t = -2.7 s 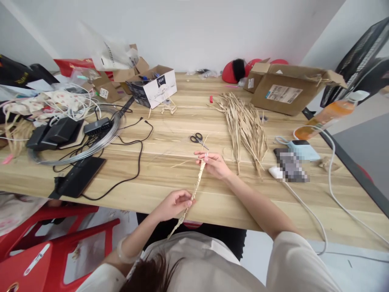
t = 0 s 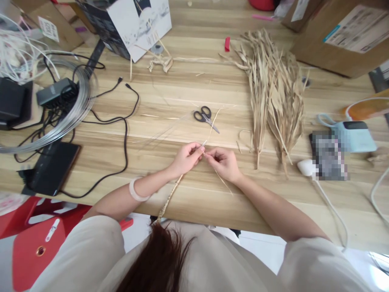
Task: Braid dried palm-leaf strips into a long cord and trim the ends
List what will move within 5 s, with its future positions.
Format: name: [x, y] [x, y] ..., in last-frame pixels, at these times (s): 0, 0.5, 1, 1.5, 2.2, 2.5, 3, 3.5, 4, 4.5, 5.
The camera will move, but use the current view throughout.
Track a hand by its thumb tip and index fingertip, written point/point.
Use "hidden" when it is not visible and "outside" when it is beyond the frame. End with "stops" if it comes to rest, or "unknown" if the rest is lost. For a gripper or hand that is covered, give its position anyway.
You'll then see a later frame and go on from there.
left hand: [209, 148]/[203, 155] [208, 146]/[202, 155] [207, 146]/[203, 157] [207, 146]/[204, 158] [207, 150]/[201, 159] [203, 143]/[198, 151] [202, 141]/[197, 149] [206, 147]/[200, 152] [206, 148]/[202, 152] [208, 151]/[204, 155] [208, 152]/[205, 156]
right hand: [204, 156]/[205, 160] [206, 154]/[206, 156] [208, 153]/[208, 157] [207, 152]/[209, 156] [208, 151]/[209, 153] [212, 147]/[212, 144] [213, 152]/[211, 152] [215, 141]/[215, 142] [214, 147]/[212, 144] [211, 152]/[211, 147] [212, 146]/[211, 145]

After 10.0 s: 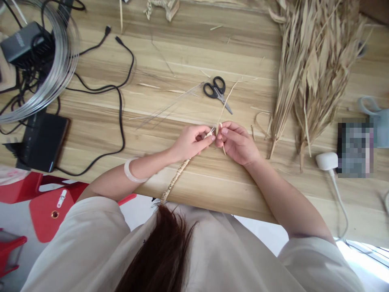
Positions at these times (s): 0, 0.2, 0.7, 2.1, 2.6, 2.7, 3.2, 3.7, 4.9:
left hand: [217, 139]/[213, 143] [218, 139]/[213, 143] [216, 134]/[211, 139] [214, 122]/[207, 134] [215, 125]/[207, 135] [216, 128]/[208, 136] [214, 134]/[211, 135] [213, 122]/[210, 134] [217, 130]/[210, 135]
right hand: [221, 131]/[221, 130] [221, 131]/[221, 130] [220, 133]/[220, 129] [213, 142]/[214, 134] [220, 132]/[219, 134] [220, 132]/[220, 135] [221, 132]/[221, 137] [221, 130]/[222, 136] [234, 121]/[238, 132]

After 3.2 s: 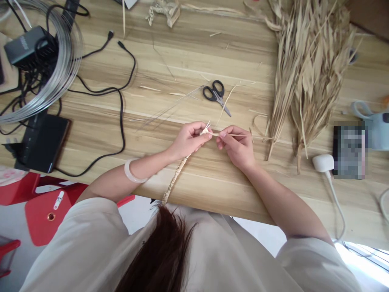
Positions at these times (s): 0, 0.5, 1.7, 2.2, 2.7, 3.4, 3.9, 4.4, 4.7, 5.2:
left hand: [214, 136]/[210, 136] [213, 124]/[210, 136] [216, 131]/[210, 137] [216, 131]/[208, 137] [216, 132]/[209, 137] [217, 133]/[210, 136] [215, 135]/[210, 137] stops
right hand: [220, 133]/[220, 138] [220, 132]/[222, 138] [233, 123]/[237, 134] [243, 116]/[234, 132] [245, 116]/[234, 128] [230, 126]/[233, 128] [224, 131]/[230, 130] [227, 130]/[224, 128] [224, 132]/[223, 132] [221, 134]/[222, 131]

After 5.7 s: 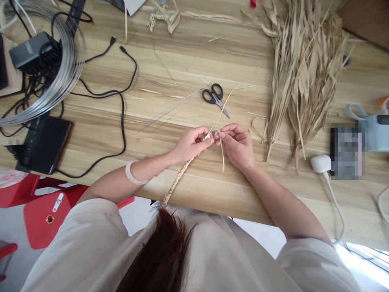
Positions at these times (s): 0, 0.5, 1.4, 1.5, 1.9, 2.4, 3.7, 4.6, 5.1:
left hand: [216, 140]/[211, 143] [216, 141]/[213, 144] [216, 143]/[214, 145] [216, 143]/[215, 145] [217, 145]/[215, 146] [218, 145]/[214, 147] [218, 146]/[214, 148] [219, 146]/[212, 149] [218, 148]/[210, 150]
right hand: [221, 134]/[223, 132] [220, 136]/[222, 133] [218, 136]/[219, 134] [218, 136]/[219, 134] [218, 136]/[218, 136] [217, 136]/[217, 136] [217, 136]/[217, 137] [217, 136]/[216, 138] [216, 136]/[215, 140]

